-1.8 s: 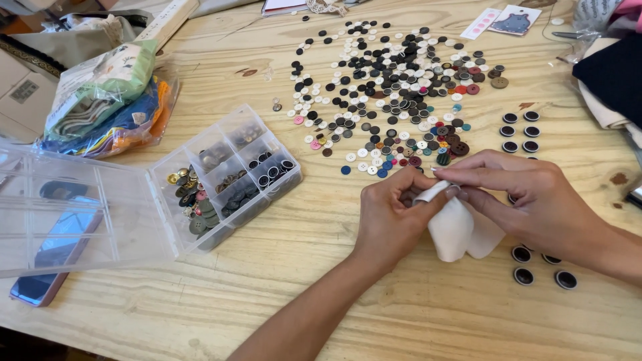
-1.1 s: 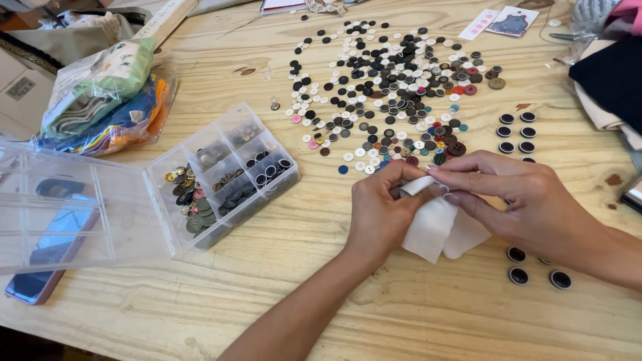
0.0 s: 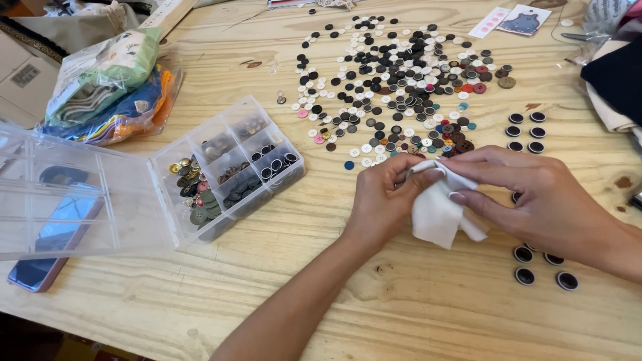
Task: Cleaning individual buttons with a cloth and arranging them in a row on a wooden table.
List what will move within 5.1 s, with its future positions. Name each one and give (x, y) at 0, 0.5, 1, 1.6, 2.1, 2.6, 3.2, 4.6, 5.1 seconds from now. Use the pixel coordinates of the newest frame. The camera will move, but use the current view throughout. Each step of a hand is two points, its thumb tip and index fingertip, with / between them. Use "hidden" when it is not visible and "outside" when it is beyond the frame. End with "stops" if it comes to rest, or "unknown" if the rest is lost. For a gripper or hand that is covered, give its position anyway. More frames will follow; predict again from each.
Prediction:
white cleaning cloth: (441, 207) (439, 208) (438, 209) (443, 209) (438, 209) (436, 207) (438, 205) (422, 151) (448, 166)
left hand: (438, 171)/(438, 170) (443, 181)/(436, 170) (442, 184)/(434, 172) (443, 181)/(437, 182) (427, 179)/(438, 172) (408, 183)/(437, 167) (426, 181)/(439, 170) (398, 143)/(416, 149) (428, 174)/(433, 159)
right hand: (462, 199)/(438, 162) (460, 200)/(435, 168) (459, 202)/(434, 169) (458, 205)/(435, 166) (459, 208)/(434, 163) (460, 207)/(435, 166) (457, 206)/(434, 164) (430, 165)/(426, 155) (454, 126)/(453, 115)

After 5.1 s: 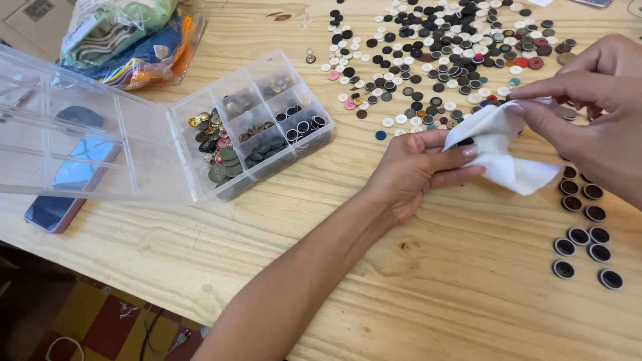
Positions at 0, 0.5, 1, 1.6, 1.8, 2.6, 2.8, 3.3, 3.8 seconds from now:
white cleaning cloth: (499, 146) (501, 153) (479, 135) (486, 129) (475, 126) (469, 138) (463, 131) (464, 134) (464, 138)
black button with white rim: (465, 143) (475, 148) (486, 141) (499, 121) (490, 123) (486, 120) (487, 127) (493, 138) (490, 139)
left hand: (475, 152)/(480, 137) (486, 161)/(491, 143) (477, 136)/(495, 137) (473, 127)/(494, 135) (473, 126)/(488, 124) (477, 126)/(473, 120) (479, 129)/(477, 123) (486, 147)/(479, 129) (487, 152)/(478, 137)
right hand: (515, 100)/(516, 87) (488, 148)/(478, 128) (490, 135)/(484, 124) (498, 129)/(500, 115) (493, 133)/(490, 119) (494, 127)/(496, 110) (482, 145)/(495, 115) (492, 136)/(487, 124) (494, 132)/(484, 127)

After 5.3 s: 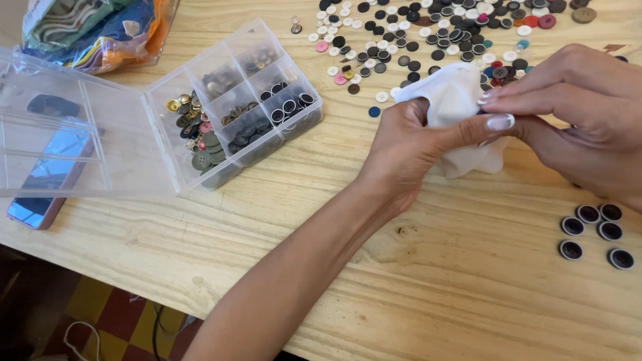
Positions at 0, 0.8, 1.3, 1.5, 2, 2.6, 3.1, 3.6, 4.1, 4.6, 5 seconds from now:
white cleaning cloth: (459, 112) (454, 105) (446, 97) (446, 97) (448, 96) (458, 90) (471, 95) (459, 89) (456, 97) (458, 101) (465, 134)
black button with white rim: (494, 111) (480, 123) (476, 122) (477, 120) (487, 106) (492, 111) (495, 115) (503, 114) (492, 105) (506, 103) (503, 108)
left hand: (498, 124)/(481, 114) (491, 139)/(484, 111) (489, 136)/(478, 104) (488, 135)/(478, 106) (501, 119)/(478, 113) (499, 121)/(491, 102) (487, 106)/(479, 101) (495, 113)/(483, 105) (496, 118)/(482, 107) (498, 118)/(491, 106) (470, 78)/(465, 98)
right hand: (488, 110)/(488, 102) (495, 121)/(479, 112) (494, 113)/(476, 111) (487, 120)/(477, 110) (483, 113)/(485, 100) (489, 126)/(502, 107) (500, 118)/(492, 99) (490, 120)/(495, 99) (504, 90)/(476, 87) (495, 109)/(497, 92) (495, 121)/(507, 94)

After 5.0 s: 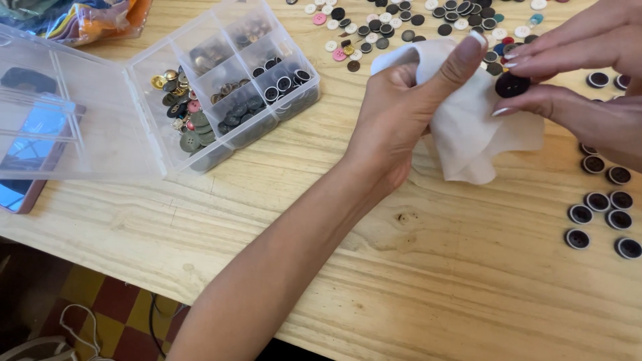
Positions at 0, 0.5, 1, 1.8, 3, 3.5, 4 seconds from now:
white cleaning cloth: (471, 112) (467, 90) (478, 91) (474, 72) (460, 113) (458, 87) (453, 101)
black button with white rim: (513, 84) (503, 93) (501, 89) (505, 86) (476, 75) hidden hidden
left hand: (482, 47)/(473, 73) (510, 108)/(495, 84) (508, 109)/(499, 79) (492, 111)/(496, 82) (491, 78)/(488, 73) (480, 86)/(471, 74) (482, 90)/(483, 77)
right hand: (503, 99)/(518, 69) (508, 85)/(494, 80) (532, 63)/(507, 81) (537, 80)/(507, 82) (496, 97)/(488, 68) (498, 92)/(491, 53) (494, 98)/(485, 59)

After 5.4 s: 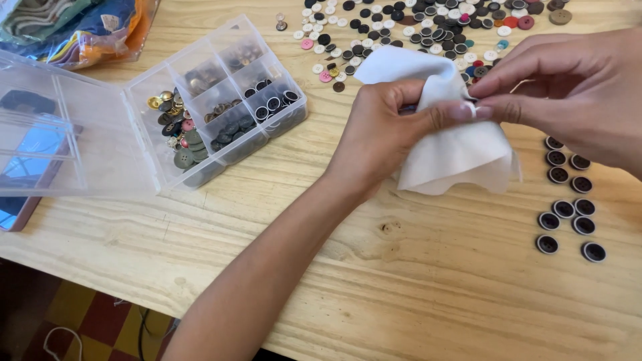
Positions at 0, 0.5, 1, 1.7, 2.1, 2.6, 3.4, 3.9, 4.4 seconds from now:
white cleaning cloth: (449, 130) (427, 134) (349, 231) (295, 237) (288, 237) (303, 238) (302, 241) (309, 244) (312, 239)
black button with white rim: (471, 101) (509, 96) (451, 172) hidden hidden (310, 216) (315, 223) (299, 229) (320, 213)
left hand: (468, 106)/(461, 115) (423, 88)/(433, 128) (321, 198)/(292, 187) (332, 284)/(311, 245) (326, 281)/(306, 246) (330, 282)/(311, 250) (330, 282)/(309, 249) (330, 279)/(313, 248) (332, 278)/(311, 244)
right hand: (474, 107)/(473, 86) (506, 101)/(505, 96) (470, 171)/(441, 163) (324, 228)/(308, 228) (326, 231)/(310, 229) (315, 210)/(304, 211) (323, 219)/(312, 219) (307, 229)/(293, 229) (327, 193)/(314, 212)

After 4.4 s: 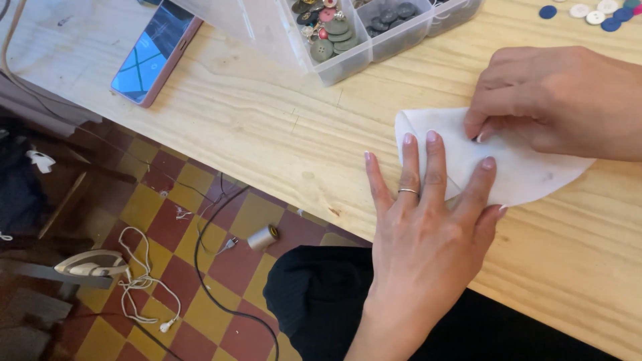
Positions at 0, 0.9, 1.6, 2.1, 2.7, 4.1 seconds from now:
white cleaning cloth: (487, 157) (475, 157) (473, 157) (479, 159) (481, 163) (484, 169)
black button with white rim: (476, 137) hidden (489, 152) (470, 158) hidden (467, 153)
right hand: (491, 116)/(471, 135) (497, 147)/(479, 140) (501, 130)/(479, 140) (475, 158)/(467, 155) (470, 146)/(460, 149) (479, 157)/(467, 153)

